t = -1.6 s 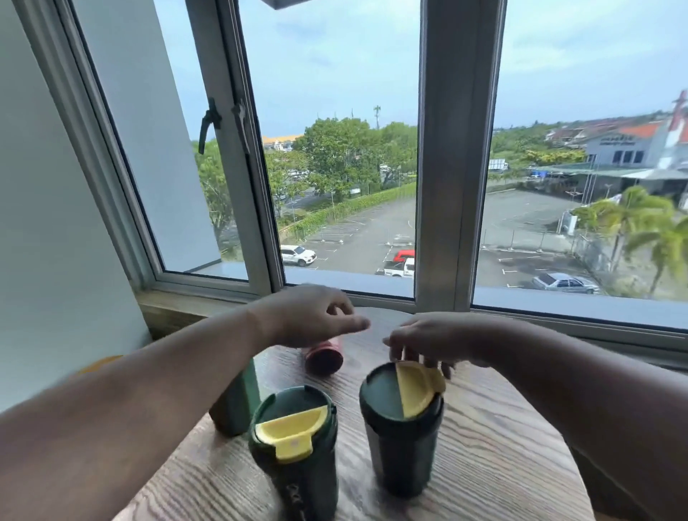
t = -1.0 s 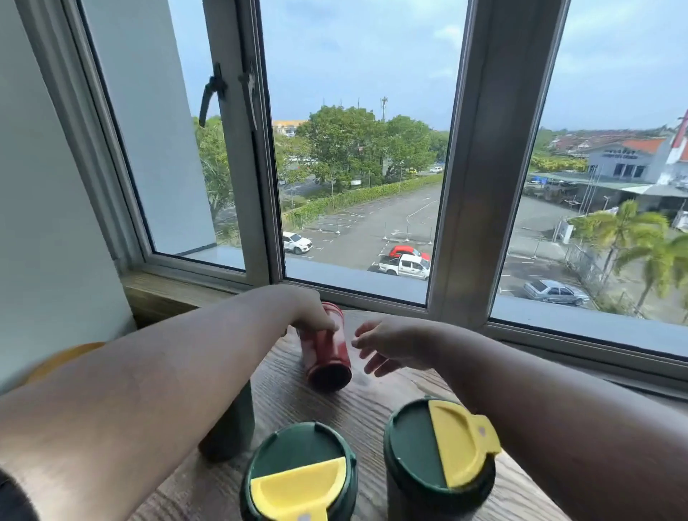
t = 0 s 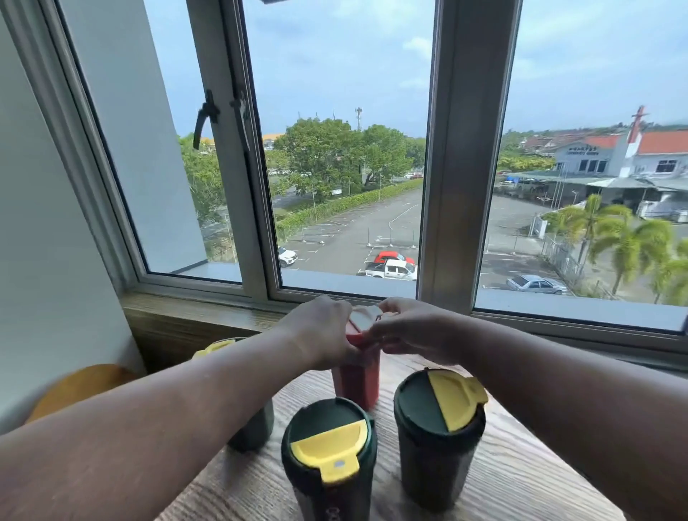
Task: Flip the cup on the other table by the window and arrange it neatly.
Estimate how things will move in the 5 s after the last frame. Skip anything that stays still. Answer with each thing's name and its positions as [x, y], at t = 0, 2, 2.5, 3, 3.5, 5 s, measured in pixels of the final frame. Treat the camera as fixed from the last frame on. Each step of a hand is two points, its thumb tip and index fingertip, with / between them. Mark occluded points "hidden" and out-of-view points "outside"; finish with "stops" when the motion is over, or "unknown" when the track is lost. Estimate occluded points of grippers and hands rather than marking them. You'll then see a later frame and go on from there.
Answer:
red tumbler with grey lid flap: [357, 362] [363, 353] [370, 368] [375, 368] [382, 358] [382, 358]
green tumbler with yellow lid flap: [245, 403] [289, 400] [305, 382] [311, 381] [317, 372] [317, 372]
green tumbler with yellow lid flap: [331, 473] [331, 473] [331, 473] [331, 473] [331, 471] [325, 455]
green tumbler with yellow lid flap: [437, 438] [437, 438] [437, 438] [437, 438] [437, 436] [404, 428]
left hand: [370, 355]/[345, 329] [290, 419]/[312, 334] [310, 406]/[319, 327] [312, 405]/[328, 330] [351, 499]/[326, 388] [379, 480]/[309, 418]
right hand: [362, 342]/[367, 328] [357, 359]/[360, 309] [361, 377]/[357, 325] [369, 374]/[372, 319] [412, 421]/[413, 364] [421, 470]/[430, 395]

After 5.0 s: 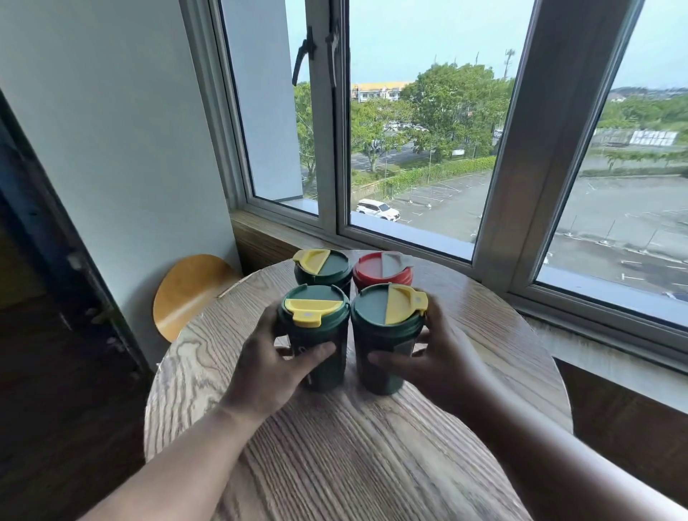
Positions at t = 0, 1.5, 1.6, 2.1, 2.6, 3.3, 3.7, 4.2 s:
left hand: [331, 348]/[302, 298] [320, 344]/[303, 276] [318, 339]/[302, 271] [317, 338]/[305, 266] [319, 340]/[308, 272] [327, 342]/[308, 275] [326, 342]/[307, 272] [315, 270]/[313, 248]
right hand: [375, 361]/[398, 307] [359, 346]/[410, 295] [356, 344]/[411, 292] [357, 342]/[406, 289] [353, 341]/[405, 291] [363, 358]/[409, 295] [368, 360]/[411, 292] [385, 257]/[404, 244]

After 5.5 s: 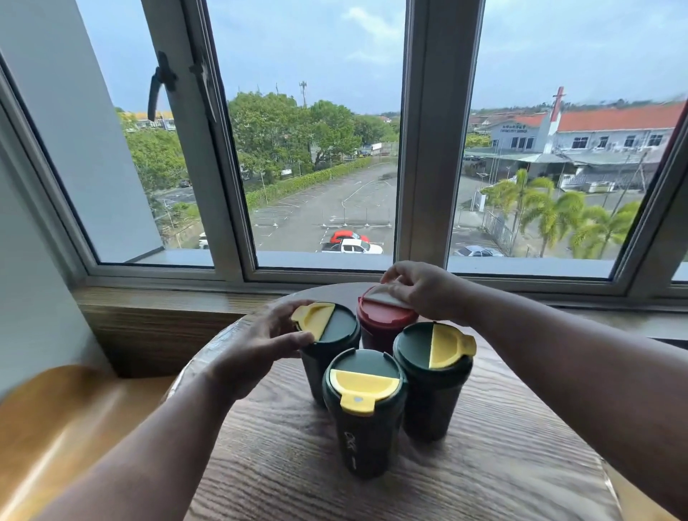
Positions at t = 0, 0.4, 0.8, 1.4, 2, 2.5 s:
left hand: [313, 341]/[319, 308] [316, 345]/[320, 308] [318, 341]/[322, 307] [318, 336]/[320, 297] [314, 354]/[321, 300] [324, 357]/[327, 301]

